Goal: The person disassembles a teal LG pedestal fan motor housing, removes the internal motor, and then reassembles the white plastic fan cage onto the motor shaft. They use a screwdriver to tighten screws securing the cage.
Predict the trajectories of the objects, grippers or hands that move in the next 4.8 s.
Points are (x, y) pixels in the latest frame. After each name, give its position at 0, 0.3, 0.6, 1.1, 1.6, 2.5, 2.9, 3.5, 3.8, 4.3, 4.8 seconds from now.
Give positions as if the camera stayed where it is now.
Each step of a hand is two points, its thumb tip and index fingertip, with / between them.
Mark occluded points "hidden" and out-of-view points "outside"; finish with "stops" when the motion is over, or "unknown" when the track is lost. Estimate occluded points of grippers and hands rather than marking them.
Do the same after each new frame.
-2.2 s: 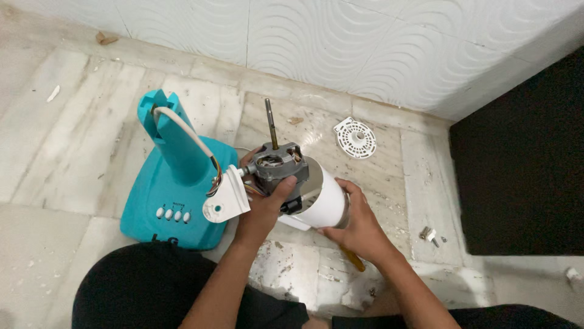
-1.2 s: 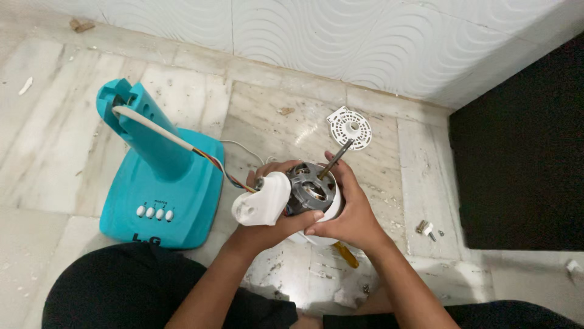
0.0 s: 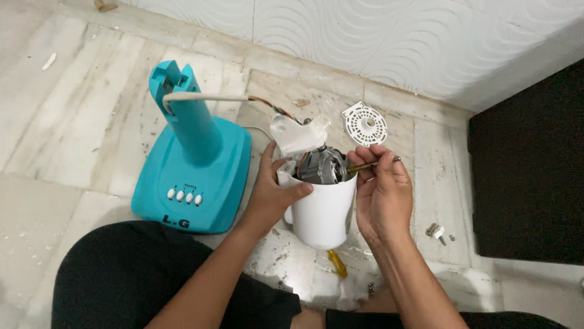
grey metal fan motor with shaft and white bracket: (323, 168) (315, 165) (311, 170) (304, 186) (302, 189) (313, 193) (306, 194) (310, 198) (316, 208) (312, 203) (295, 193)
white plastic motor housing: (321, 210) (310, 211) (308, 215) (300, 219) (295, 212) (295, 209) (289, 211) (295, 217) (301, 214) (302, 207) (294, 196)
left hand: (310, 186)/(273, 143) (297, 183)/(268, 131) (289, 181)/(277, 139) (270, 158)/(277, 143) (251, 159)/(265, 143) (261, 164)/(269, 165) (254, 156)/(264, 165) (251, 152)/(275, 170) (272, 163)/(280, 177) (271, 157)/(293, 162) (241, 143)/(273, 153)
right hand: (390, 154)/(373, 149) (381, 155)/(361, 155) (374, 161)/(362, 168) (359, 173)/(340, 180) (388, 162)/(361, 170) (394, 161)/(372, 172) (385, 169)/(360, 184) (408, 171)/(369, 192) (412, 171)/(380, 191) (392, 166)/(369, 185) (354, 151)/(350, 145)

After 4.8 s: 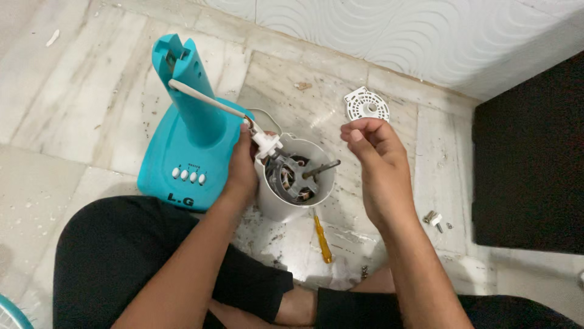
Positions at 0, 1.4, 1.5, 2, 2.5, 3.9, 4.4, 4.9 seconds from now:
grey metal fan motor with shaft and white bracket: (294, 178) (292, 177) (289, 175) (291, 182) (288, 183) (295, 186) (296, 181) (323, 164)
white plastic motor housing: (293, 182) (295, 181) (293, 178) (293, 183) (293, 185) (300, 186) (296, 182) (313, 167)
left hand: (241, 125)/(273, 137) (245, 113)/(264, 119) (240, 114)/(261, 119) (245, 116)/(264, 120) (247, 117)/(265, 119) (255, 149)/(281, 154) (250, 137)/(279, 144) (256, 163)/(296, 171)
right hand: (354, 135)/(351, 130) (281, 211)/(300, 166) (280, 210)/(305, 157) (297, 226)/(316, 149) (302, 214)/(295, 186) (322, 192)/(315, 195) (320, 195)/(310, 194) (376, 177)/(353, 175)

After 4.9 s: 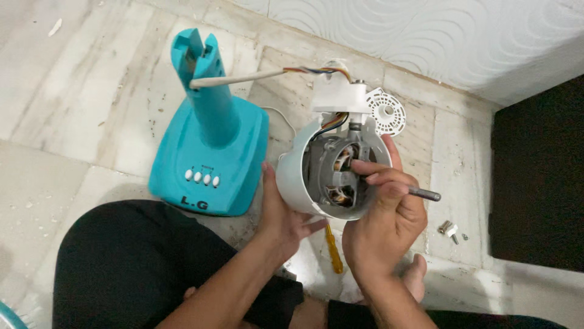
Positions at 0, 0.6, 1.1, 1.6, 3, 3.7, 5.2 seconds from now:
grey metal fan motor with shaft and white bracket: (339, 172) (317, 180) (311, 177) (328, 183) (301, 193) (308, 192) (304, 197)
white plastic motor housing: (324, 172) (308, 180) (301, 176) (304, 175) (305, 196) stops
left hand: (264, 166)/(304, 174) (253, 151)/(304, 150) (251, 150)/(297, 147) (253, 152)/(292, 147) (285, 138)/(274, 126) (292, 141)/(268, 116) (282, 140)/(275, 144)
right hand: (398, 188)/(370, 184) (318, 197)/(323, 190) (319, 186)/(325, 178) (346, 165)/(334, 168) (309, 190)/(312, 188) (322, 181)/(325, 180) (314, 195)/(317, 185)

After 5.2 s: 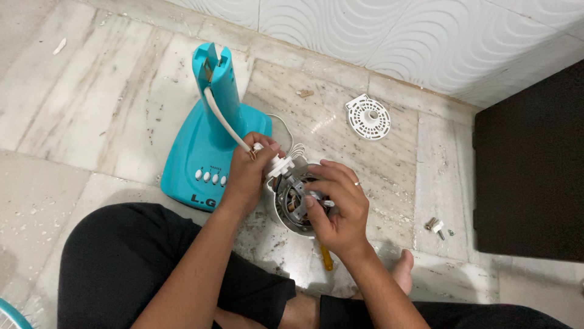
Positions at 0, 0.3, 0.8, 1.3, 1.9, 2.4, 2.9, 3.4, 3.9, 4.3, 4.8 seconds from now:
grey metal fan motor with shaft and white bracket: (297, 198) (304, 197) (301, 198) (302, 203) (305, 206) (310, 199) (308, 195) (305, 193) (304, 198) (305, 196) (306, 190)
white plastic motor housing: (301, 199) (304, 199) (307, 205) (307, 205) (307, 205) (307, 205) (307, 205) (311, 203) (313, 200) (317, 198) (317, 198)
left hand: (275, 144)/(269, 148) (279, 143)/(267, 149) (283, 144)/(268, 147) (288, 151)/(266, 142) (295, 155)/(285, 133) (288, 154)/(277, 131) (284, 148)/(267, 129) (278, 152)/(239, 134) (283, 157)/(230, 131) (314, 171)/(310, 136) (326, 164)/(324, 134)
right hand: (307, 196)/(309, 186) (310, 202)/(329, 161) (319, 192)/(319, 179) (320, 199)/(319, 201) (365, 196)/(331, 180) (391, 174)/(351, 173) (383, 171)/(348, 173) (320, 184)/(326, 161) (317, 185)/(324, 172) (317, 179)/(315, 158) (340, 163)/(335, 148)

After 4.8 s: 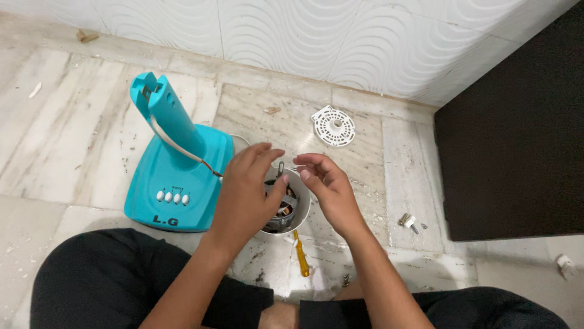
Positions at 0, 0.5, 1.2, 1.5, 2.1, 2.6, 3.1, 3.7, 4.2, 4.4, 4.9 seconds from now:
grey metal fan motor with shaft and white bracket: (282, 205) (282, 205) (282, 205) (282, 205) (282, 205) (282, 205) (284, 208) (288, 213) (292, 213) (301, 215) (296, 222)
round white perforated motor cover: (334, 127) (334, 127) (341, 112) (342, 133) (365, 147) (330, 178) (292, 189) (333, 175) (334, 175) (335, 173) (314, 179)
left hand: (286, 177)/(280, 150) (392, 140)/(376, 111) (339, 132)/(329, 113) (342, 143)/(329, 131) (356, 150)/(348, 134) (278, 192)/(263, 158) (273, 196)/(279, 175) (275, 202)/(284, 188) (292, 212)/(295, 201) (297, 218)/(301, 208) (285, 204)/(299, 197)
right hand: (304, 174)/(299, 161) (380, 148)/(367, 147) (351, 137)/(349, 124) (345, 151)/(348, 147) (361, 174)/(402, 141) (311, 212)/(358, 150) (276, 222)/(320, 165) (335, 214)/(343, 168) (339, 210)/(338, 170) (338, 208)/(339, 171) (298, 209)/(329, 161)

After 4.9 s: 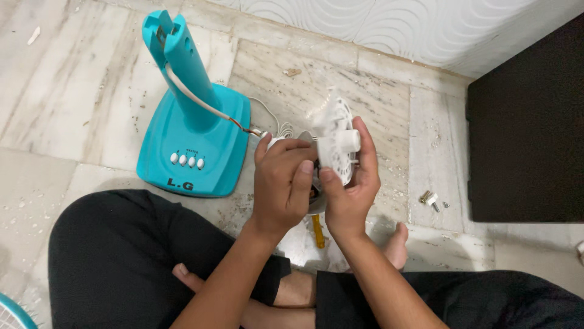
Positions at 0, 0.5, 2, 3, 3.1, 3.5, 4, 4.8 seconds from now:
grey metal fan motor with shaft and white bracket: (314, 187) (301, 199) (300, 193) (303, 202) (302, 201) (297, 207) (296, 204) (296, 200)
round white perforated motor cover: (339, 143) (318, 157) (311, 161) (310, 167) (311, 166) (311, 169) (301, 186) (308, 169)
left hand: (310, 164)/(323, 159) (287, 170)/(300, 150) (288, 161)/(273, 130) (292, 166)/(290, 131) (292, 162)/(287, 129) (291, 152)/(289, 117) (301, 135)/(305, 99) (326, 213)/(271, 153)
right hand: (323, 171)/(356, 124) (303, 203)/(334, 136) (300, 201)/(318, 145) (316, 158)/(322, 156) (318, 157)/(323, 153) (312, 163)/(318, 162) (305, 181)/(307, 174) (320, 158)/(324, 154)

